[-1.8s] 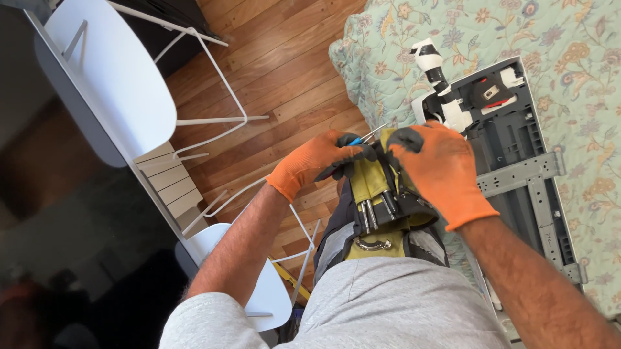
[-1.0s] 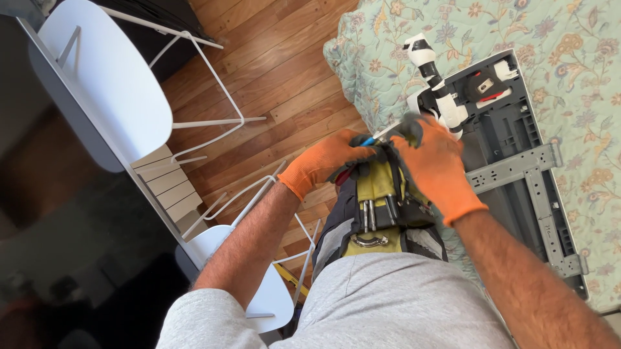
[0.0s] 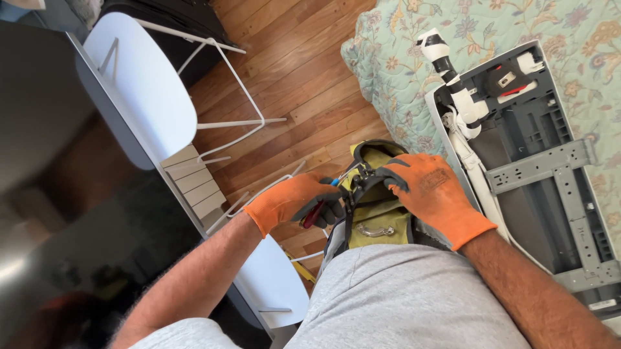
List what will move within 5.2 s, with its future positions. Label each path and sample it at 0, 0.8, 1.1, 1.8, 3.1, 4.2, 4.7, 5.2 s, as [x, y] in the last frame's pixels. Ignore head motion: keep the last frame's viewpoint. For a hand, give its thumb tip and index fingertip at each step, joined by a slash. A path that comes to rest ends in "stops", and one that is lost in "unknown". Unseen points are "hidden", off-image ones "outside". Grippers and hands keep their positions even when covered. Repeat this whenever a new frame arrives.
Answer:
blue-handled screwdriver: [337, 181] [356, 190] [403, 148] [369, 193] hidden [340, 190] stops
dark red-handled screwdriver: [313, 213] [327, 229] [321, 225] [334, 228] [332, 213] [365, 185] [366, 198] [374, 197]
left hand: [345, 192]/[341, 191] [356, 205]/[352, 216] [345, 207]/[341, 223] [359, 205]/[362, 208] [350, 186]/[351, 193] [341, 176]/[341, 191] [344, 158]/[348, 170] [340, 156]/[336, 171]
right hand: [395, 186]/[389, 169] [380, 181]/[369, 179] [405, 157]/[397, 145] [379, 196]/[372, 185] [345, 243]/[345, 206] [379, 186]/[370, 176] [392, 215]/[380, 197] [409, 218]/[391, 203]

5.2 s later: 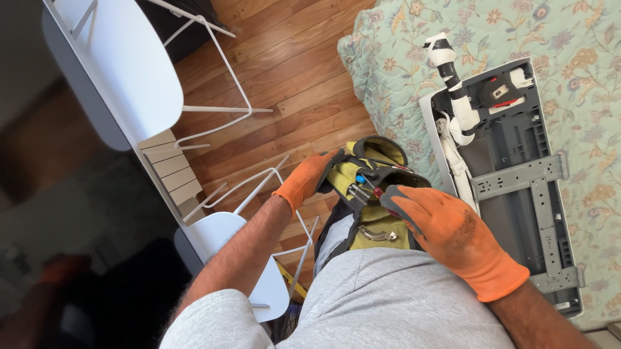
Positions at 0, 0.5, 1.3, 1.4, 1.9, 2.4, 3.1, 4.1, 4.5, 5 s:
dark red-handled screwdriver: [378, 192] [370, 197] [382, 185] [379, 187] [379, 188] [380, 191] [387, 191] [377, 187] [373, 193] [334, 182]
left hand: [342, 149]/[336, 164] [345, 142]/[332, 155] [350, 139]/[336, 150] [350, 140]/[338, 150] [359, 140]/[348, 147] [366, 138]/[355, 144] [372, 136]/[359, 143] [370, 127]/[352, 139] [370, 132]/[354, 136] [310, 185]/[313, 190]
right hand: [412, 215]/[396, 198] [386, 211]/[375, 198] [392, 204]/[390, 178] [390, 205]/[391, 178] [392, 209]/[392, 181] [398, 215]/[397, 206] [394, 208]/[397, 184] [384, 212]/[385, 167] [386, 220]/[388, 173] [476, 217]/[472, 203]

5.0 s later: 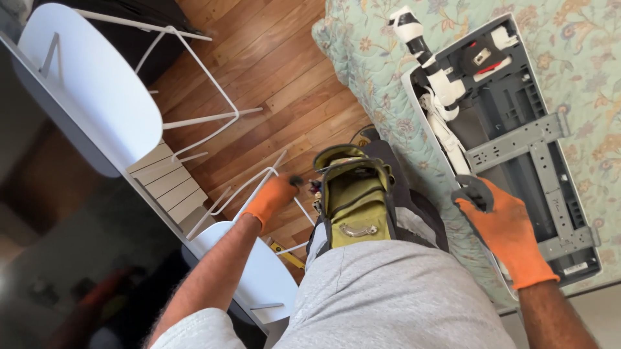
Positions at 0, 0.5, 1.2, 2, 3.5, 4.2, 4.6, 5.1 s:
left hand: [295, 187]/[300, 190] [367, 199]/[369, 187] [378, 171]/[369, 168] [391, 171]/[383, 171] [388, 177]/[384, 175] [382, 182]/[377, 179] [380, 188]/[373, 187] [412, 199]/[412, 192]
right hand: [460, 199]/[456, 184] [385, 167]/[394, 167] [390, 165]/[389, 147] [399, 167]/[409, 190] [405, 173]/[414, 195] [400, 175]/[404, 175] [400, 175]/[407, 172] [446, 150]/[415, 164]

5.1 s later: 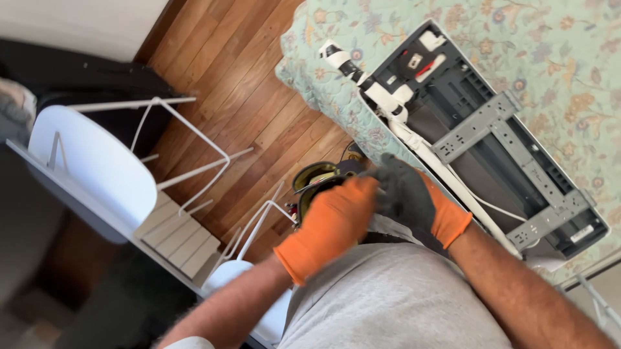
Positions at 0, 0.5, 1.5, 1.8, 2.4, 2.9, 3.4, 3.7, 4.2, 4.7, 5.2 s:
handful of gray wall plugs and screws: [374, 189] [380, 199] [394, 222] [388, 217] [391, 230] [392, 228] [391, 214] [388, 212] [389, 213] [392, 218] [407, 221]
left hand: [368, 205]/[366, 199] [391, 251]/[408, 221] [372, 229]/[379, 218] [369, 227]/[373, 215] [291, 184]/[290, 159] [294, 175]/[287, 156] [336, 187]/[336, 160] [375, 211]/[385, 188] [386, 207]/[394, 190] [384, 212]/[394, 199] [387, 221]/[398, 212]
right hand: [382, 155]/[365, 173] [388, 172]/[370, 188] [376, 188]/[366, 204] [377, 188]/[364, 205] [379, 208]/[372, 224] [375, 204]/[363, 221] [379, 187]/[360, 199] [391, 182]/[374, 189] [395, 179]/[383, 181] [394, 178]/[376, 182] [401, 177]/[376, 180]

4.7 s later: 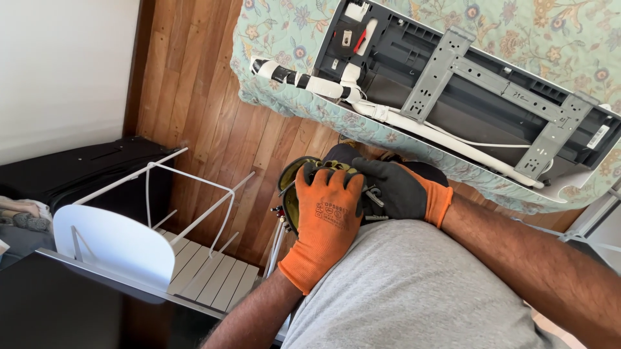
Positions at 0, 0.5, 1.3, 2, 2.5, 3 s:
left hand: [354, 199]/[358, 183] [357, 208]/[362, 196] [363, 205]/[376, 185] [369, 231]/[365, 223] [370, 230]/[366, 219] [376, 232]/[371, 227]
right hand: [359, 160]/[345, 170] [351, 161]/[333, 172] [358, 169]/[338, 184] [367, 166]/[349, 171] [360, 183]/[342, 175] [363, 175]/[350, 172]

